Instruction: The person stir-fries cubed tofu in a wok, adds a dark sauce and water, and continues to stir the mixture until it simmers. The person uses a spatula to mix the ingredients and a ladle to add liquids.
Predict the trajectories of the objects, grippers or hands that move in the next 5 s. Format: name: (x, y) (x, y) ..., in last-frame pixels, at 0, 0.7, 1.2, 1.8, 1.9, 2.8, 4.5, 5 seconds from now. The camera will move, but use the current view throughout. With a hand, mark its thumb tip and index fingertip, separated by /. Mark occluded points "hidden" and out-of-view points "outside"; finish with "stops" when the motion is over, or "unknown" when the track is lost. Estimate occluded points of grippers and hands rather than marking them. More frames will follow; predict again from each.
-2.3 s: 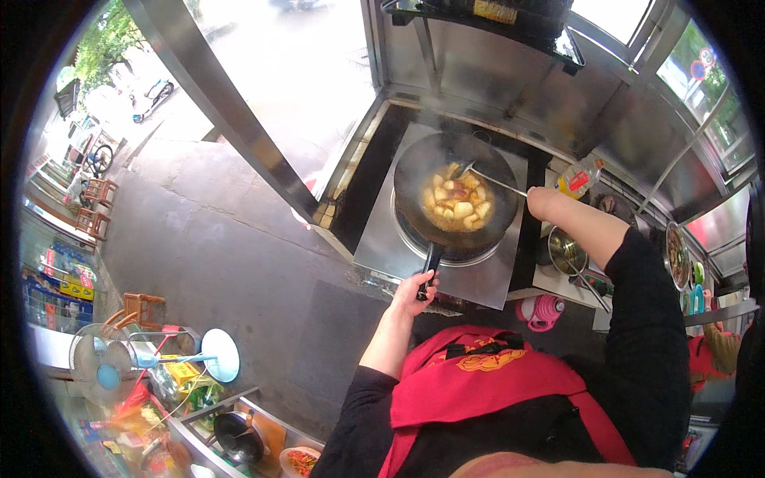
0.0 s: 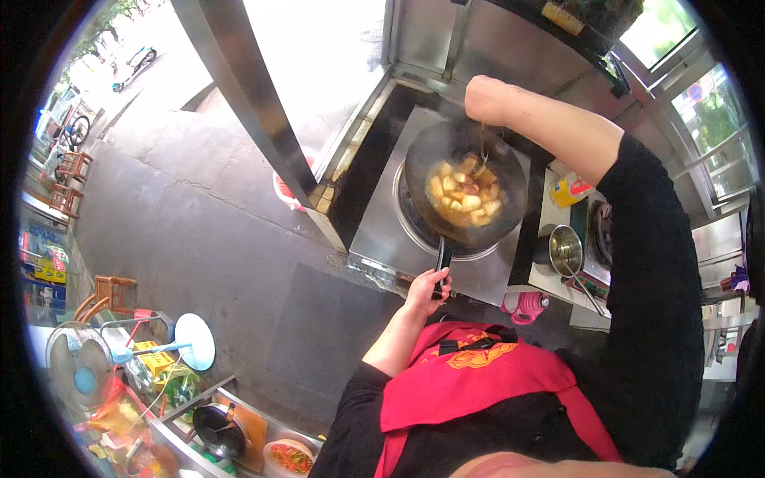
metal spatula: (483, 151) (511, 158) (507, 173) (521, 190) (518, 184) (507, 177) (504, 175) (496, 165)
right hand: (487, 111)/(488, 109) (563, 167)/(560, 160) (557, 179)/(552, 175) (565, 172)/(560, 170) (568, 172)/(559, 167) (559, 171)/(555, 168) (550, 173)/(545, 169) (536, 152)/(531, 151)

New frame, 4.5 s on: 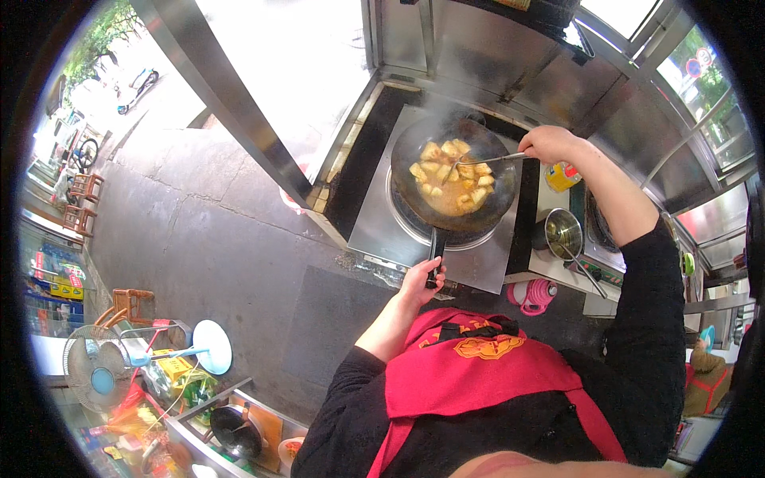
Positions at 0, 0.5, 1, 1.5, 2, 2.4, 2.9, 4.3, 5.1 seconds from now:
metal spatula: (483, 161) (474, 152) (495, 171) (482, 156) (474, 161) (476, 147) (477, 149) (521, 195) (494, 177)
right hand: (528, 155)/(524, 151) (512, 135)/(508, 136) (540, 169)/(537, 166) (529, 156)/(526, 153) (519, 160)/(516, 155) (523, 153)/(521, 148) (522, 159)/(519, 155) (560, 213)/(563, 208) (539, 182)/(541, 181)

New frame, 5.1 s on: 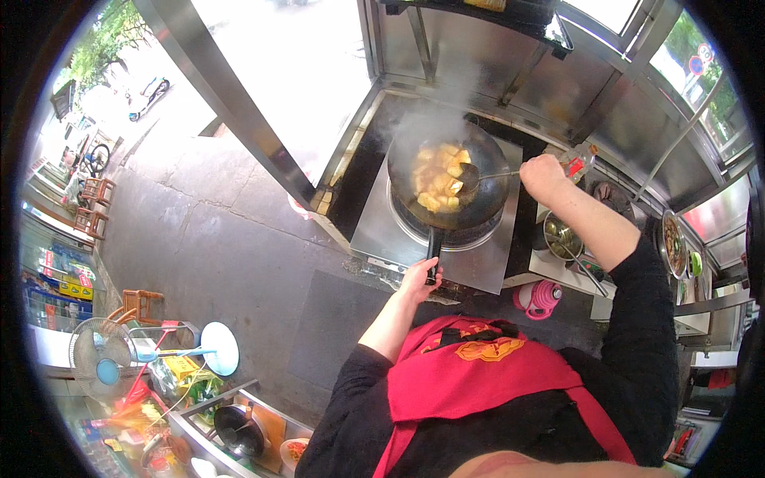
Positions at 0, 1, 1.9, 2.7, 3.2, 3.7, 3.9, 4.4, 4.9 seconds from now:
metal spatula: (489, 176) (514, 167) (495, 182) (485, 210) (489, 201) (479, 163) (477, 159) (470, 141) (460, 144)
left hand: (436, 258)/(437, 263) (453, 263)/(450, 266) stops
right hand: (533, 179)/(536, 179) (541, 195)/(545, 201) (533, 214)/(535, 221) (520, 245)/(516, 237) (527, 229)/(525, 223) (528, 161)/(528, 162) (520, 152)/(516, 152) (506, 121)/(499, 118) (492, 130)/(490, 126)

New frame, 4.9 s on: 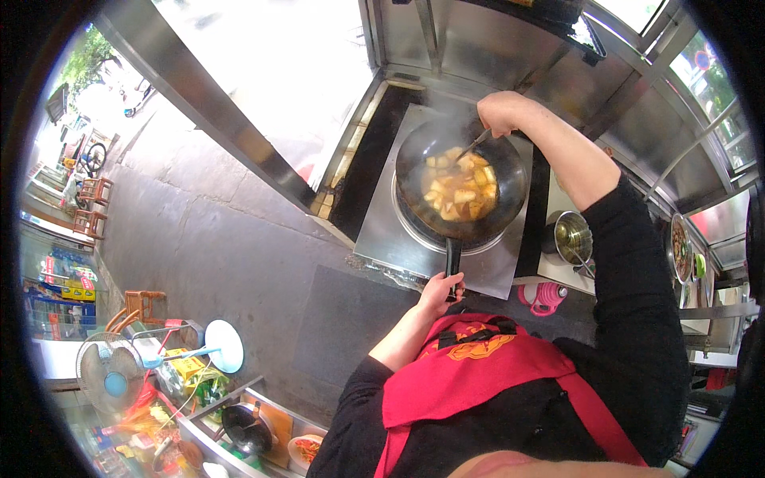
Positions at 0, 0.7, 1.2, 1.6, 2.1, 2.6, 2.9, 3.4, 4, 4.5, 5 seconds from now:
metal spatula: (471, 147) (490, 171) (500, 187) (512, 180) (503, 187) (484, 174) (483, 172) (470, 179) (531, 189) (520, 176) (497, 193)
right hand: (506, 133)/(503, 128) (532, 178)/(531, 173) (539, 178)/(540, 175) (557, 180)/(557, 172) (548, 172)/(546, 164) (520, 140)/(516, 134) (520, 139)/(518, 136) (501, 155)/(500, 155) (572, 190)/(575, 192) (569, 175)/(571, 177) (544, 204)/(543, 199)

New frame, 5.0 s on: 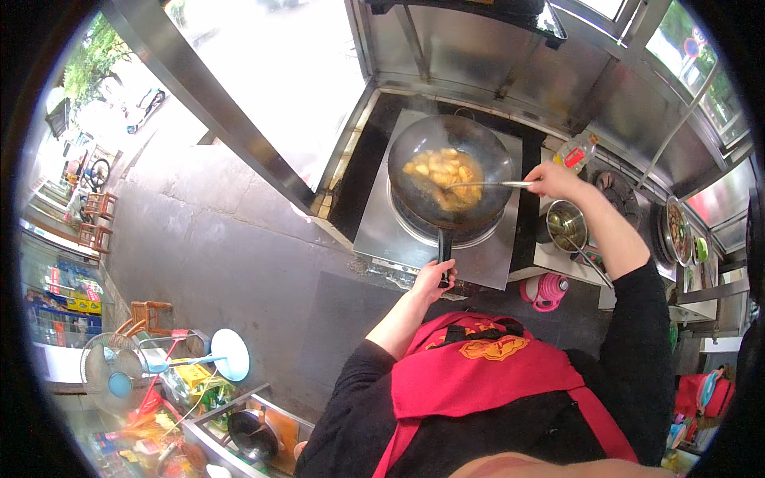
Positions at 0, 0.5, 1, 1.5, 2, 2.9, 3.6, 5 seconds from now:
metal spatula: (484, 183) (496, 177) (485, 167) (468, 153) (461, 147) (466, 156) (461, 152) (498, 170)
right hand: (530, 189)/(529, 185) (532, 193)/(532, 186) (528, 167)/(526, 162) (513, 143)/(516, 144) (501, 130)/(504, 131) (510, 146)/(512, 148) (502, 132)/(505, 134) (543, 155)/(543, 152)

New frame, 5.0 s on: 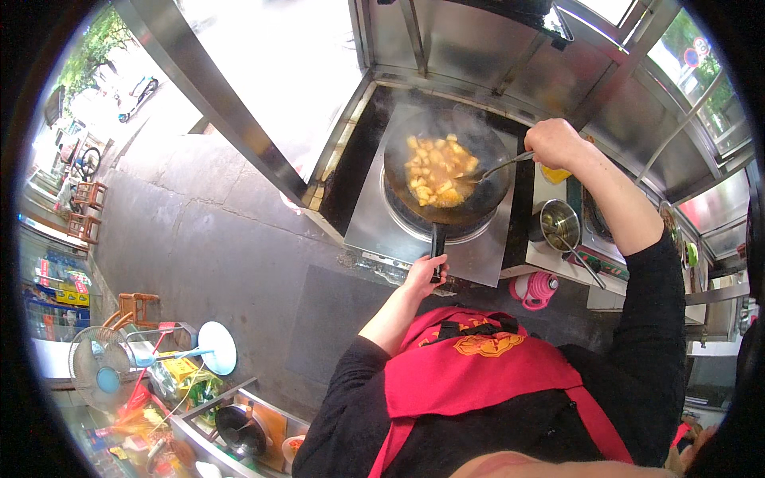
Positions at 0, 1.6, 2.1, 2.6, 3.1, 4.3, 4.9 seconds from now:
metal spatula: (496, 167) (462, 166) (465, 143) (455, 136) (498, 152) (475, 159) (475, 157)
right hand: (542, 154)/(542, 151) (495, 147)/(492, 145) (507, 123)/(505, 123) (486, 111)/(481, 111) (542, 143)/(546, 141) (506, 118)/(497, 118) (506, 125)/(502, 125)

